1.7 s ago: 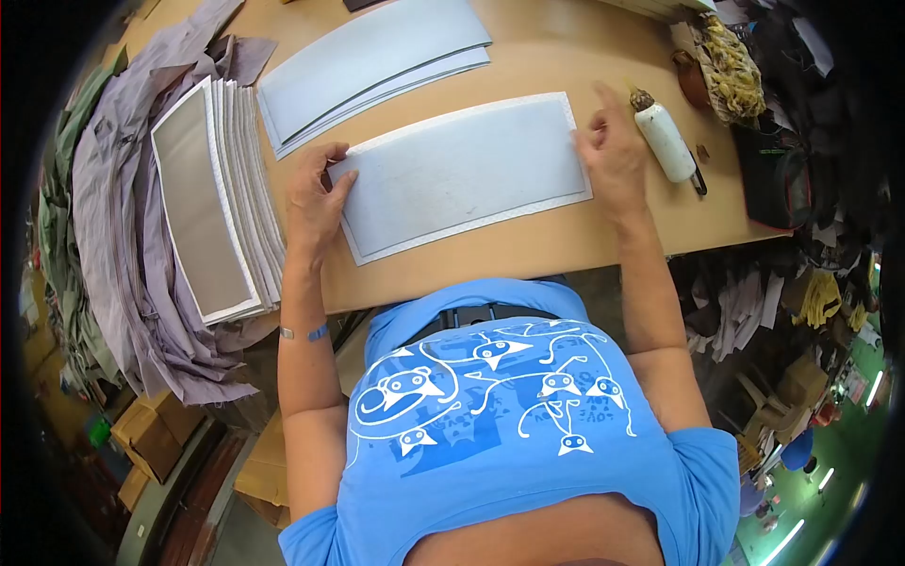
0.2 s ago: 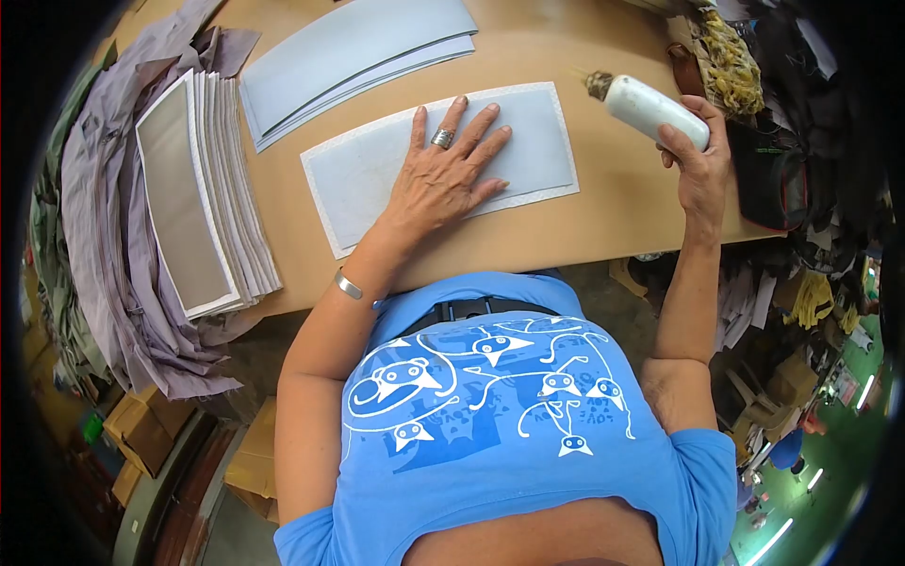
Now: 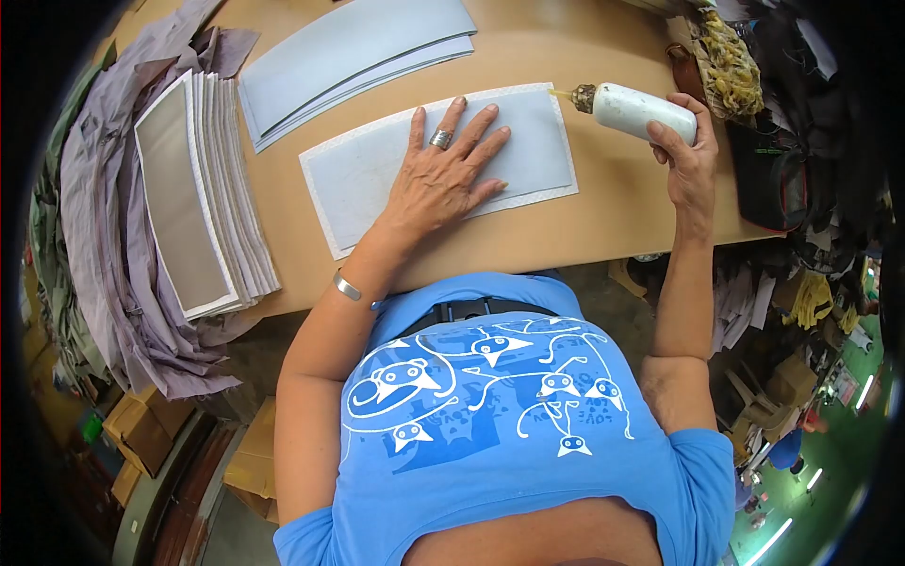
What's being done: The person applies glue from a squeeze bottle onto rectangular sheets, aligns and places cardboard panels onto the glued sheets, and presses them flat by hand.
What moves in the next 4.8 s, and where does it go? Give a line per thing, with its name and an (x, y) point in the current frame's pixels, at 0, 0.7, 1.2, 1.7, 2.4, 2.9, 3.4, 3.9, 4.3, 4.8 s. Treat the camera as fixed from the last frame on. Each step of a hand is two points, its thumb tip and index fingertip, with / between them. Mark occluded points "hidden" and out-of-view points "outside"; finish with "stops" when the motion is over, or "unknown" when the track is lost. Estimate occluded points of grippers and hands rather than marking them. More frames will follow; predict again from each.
white glue squeeze bottle: (638, 112) (645, 111) (646, 107) (632, 103) (627, 105) (637, 133) (642, 177) (640, 214) (601, 240) (565, 252)
right hand: (651, 120)/(668, 99) (680, 121)/(675, 98) (667, 114)/(671, 88) (646, 111)/(653, 85) (639, 118)/(648, 87) (649, 150)/(656, 116) (655, 195)/(665, 163) (648, 230)/(665, 201) (605, 259)/(632, 234) (563, 270)/(594, 247)

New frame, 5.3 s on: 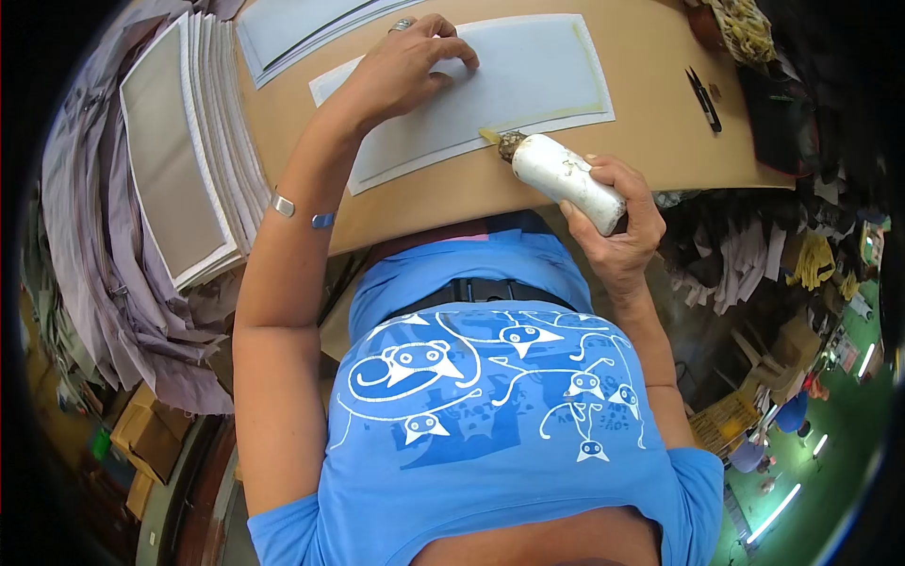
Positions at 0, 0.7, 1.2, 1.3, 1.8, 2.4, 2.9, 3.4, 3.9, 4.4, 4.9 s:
white glue squeeze bottle: (563, 180) (454, 194) (504, 151) (561, 129) (648, 77) (617, 72) (537, 71) (438, 83) (377, 93) (381, 99) (415, 170)
left hand: (439, 74)/(467, 62) (440, 78)/(447, 61) (442, 78)/(449, 60) (439, 74)/(452, 59) (322, 110)/(323, 92) (327, 123)/(320, 102) (330, 127)/(322, 104) (330, 129)/(320, 104) (334, 128)/(295, 94) (309, 130)/(301, 89) (309, 129)/(332, 101)
right hand: (567, 201)/(596, 170) (469, 219)/(471, 180) (526, 158)/(535, 124) (591, 138)/(595, 114) (659, 82)/(678, 77) (616, 83)/(647, 68) (540, 88)/(567, 54) (447, 107)/(458, 63) (388, 108)/(384, 65) (392, 115)/(387, 71) (436, 186)/(422, 142)

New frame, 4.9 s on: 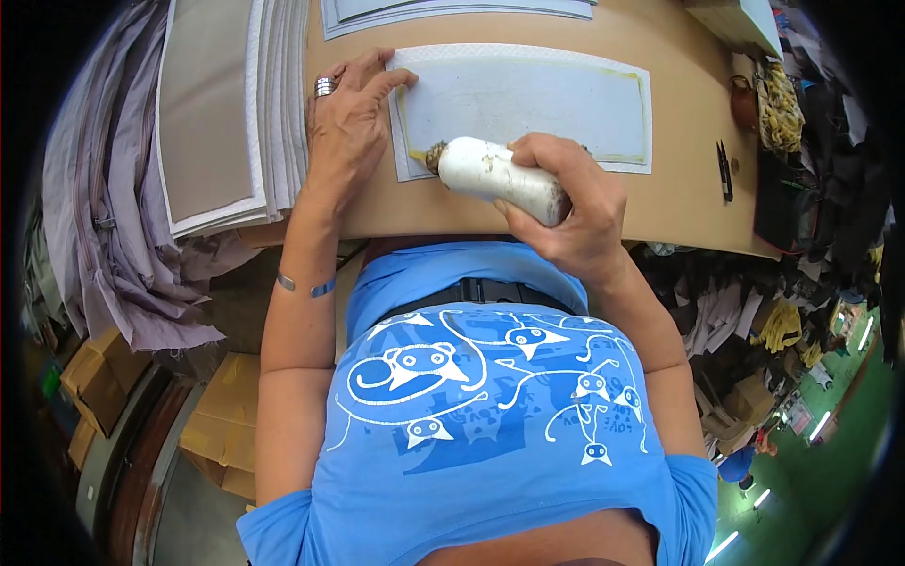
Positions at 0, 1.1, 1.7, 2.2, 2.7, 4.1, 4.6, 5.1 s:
white glue squeeze bottle: (498, 178) (573, 198) (682, 136) (576, 148) (574, 177) (694, 164) (722, 172) (699, 164)
left hand: (375, 99)/(409, 79) (406, 105)/(406, 78) (407, 108)/(408, 80) (409, 109)/(410, 81) (409, 112)/(412, 82) (413, 117)/(413, 83) (414, 117)/(414, 77) (392, 123)/(381, 95)
right hand: (508, 198)/(519, 155) (578, 219)/(608, 183) (682, 144)/(703, 140) (571, 168)/(608, 137) (579, 200)/(615, 166) (693, 175)/(713, 161) (738, 194)/(742, 181) (714, 181)/(720, 164)

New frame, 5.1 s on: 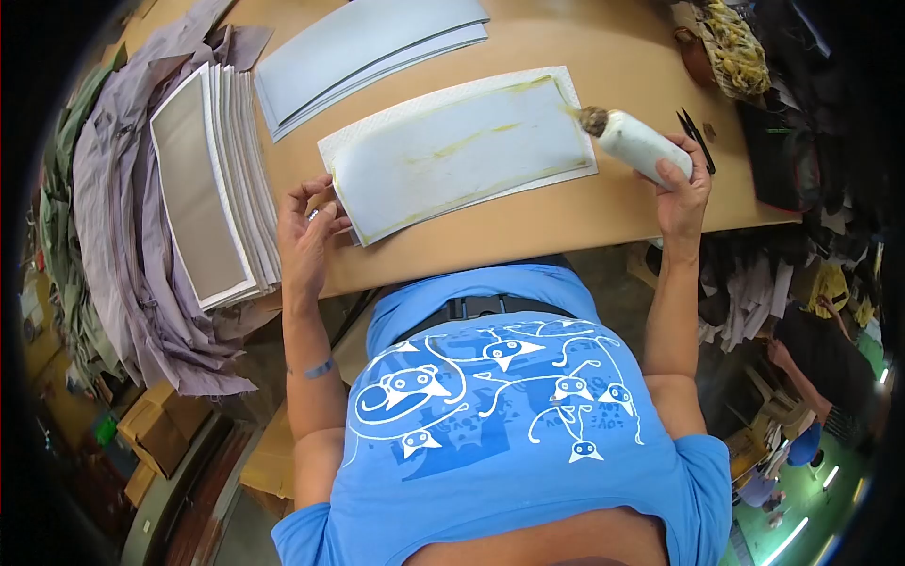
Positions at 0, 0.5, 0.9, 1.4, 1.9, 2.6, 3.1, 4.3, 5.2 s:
white glue squeeze bottle: (641, 146) (637, 157) (632, 164) (558, 185) (635, 147) (774, 125) (735, 134) (689, 97) (687, 99)
left hand: (331, 203)/(319, 182) (356, 219)/(340, 192) (352, 219)/(345, 204) (349, 219)/(344, 206) (346, 217)/(344, 204) (346, 216)/(345, 205) (345, 215)/(345, 205) (347, 210)/(345, 202) (309, 212)/(303, 207)
right hand: (661, 159)/(668, 136) (646, 166)/(660, 142) (642, 185)/(660, 147) (575, 201)/(583, 155) (648, 137)/(658, 130) (784, 138)/(795, 145) (753, 156)/(735, 145) (656, 101)/(683, 94) (621, 138)/(626, 123)

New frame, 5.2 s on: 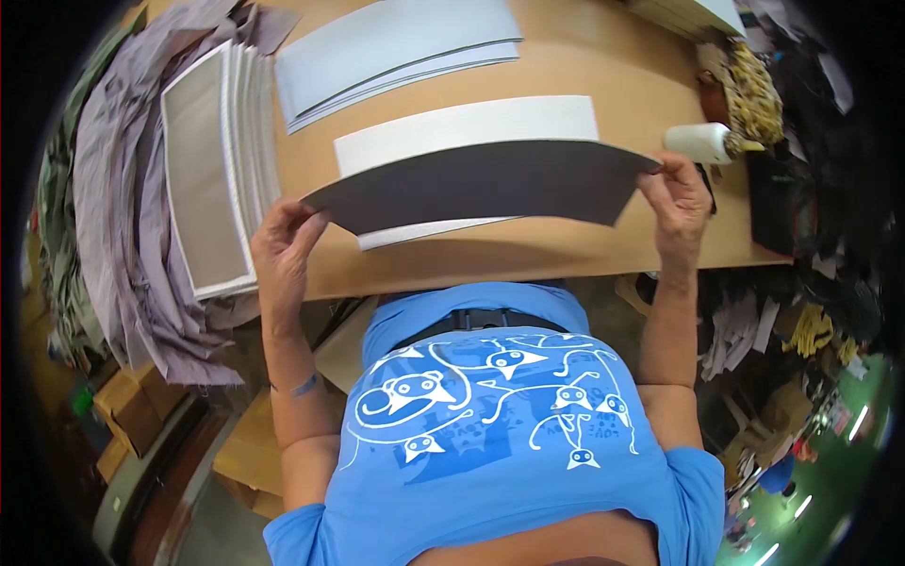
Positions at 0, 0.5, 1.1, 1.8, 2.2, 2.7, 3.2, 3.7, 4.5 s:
grey panel with pale blue back: (481, 180) (470, 168) stops
left hand: (322, 214)/(316, 208) (352, 172)/(324, 161) (353, 173)/(327, 168) (352, 171)/(326, 171) (353, 173)/(326, 173) (352, 173)/(328, 171) (353, 171)/(329, 171) (338, 172)/(319, 164) (469, 204)/(461, 144)
right hand: (638, 179)/(645, 165) (610, 133)/(615, 108) (594, 129)/(600, 107) stops

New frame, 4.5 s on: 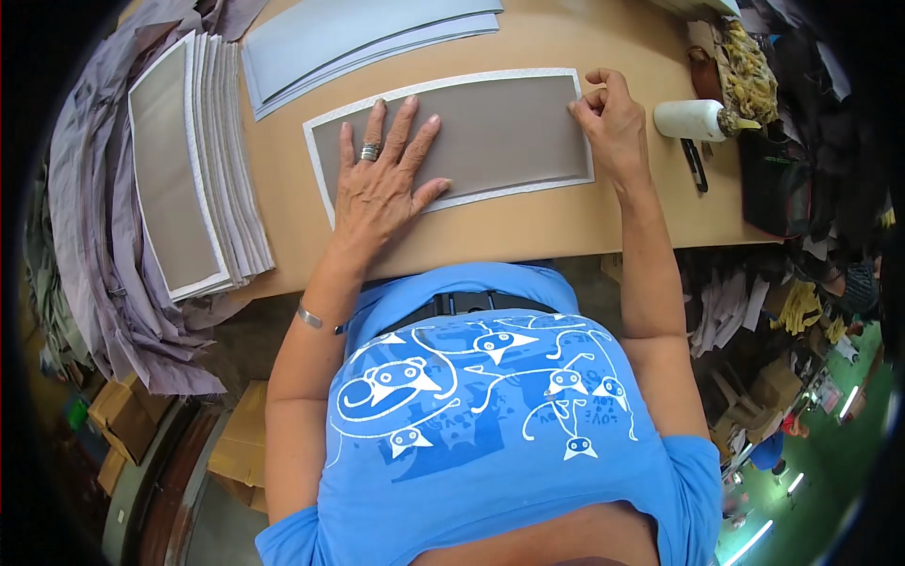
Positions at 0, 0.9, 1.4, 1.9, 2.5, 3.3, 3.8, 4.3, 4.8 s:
grey panel with pale blue back: (450, 143) (452, 141) (452, 141) (452, 141) (452, 141) (179, 154) (171, 174) (161, 157) (161, 157)
white rectangular sheet: (450, 143) (450, 143) (450, 143) (450, 143) (450, 143) (197, 147) (176, 173) (162, 157) (162, 157)
left hand: (448, 184)/(437, 120) (453, 181)/(442, 116) (398, 175)/(372, 109) (417, 197)/(378, 107) (450, 147)/(434, 93) (143, 205)/(132, 167) (144, 213)/(130, 186) (185, 145)/(154, 125) (189, 149)/(158, 126)
right hand: (576, 104)/(590, 81) (499, 134)/(533, 71) (476, 135)/(506, 71) (529, 123)/(571, 65) (536, 127)/(574, 74) (545, 131)/(581, 75) (544, 135)/(575, 80) outside outside

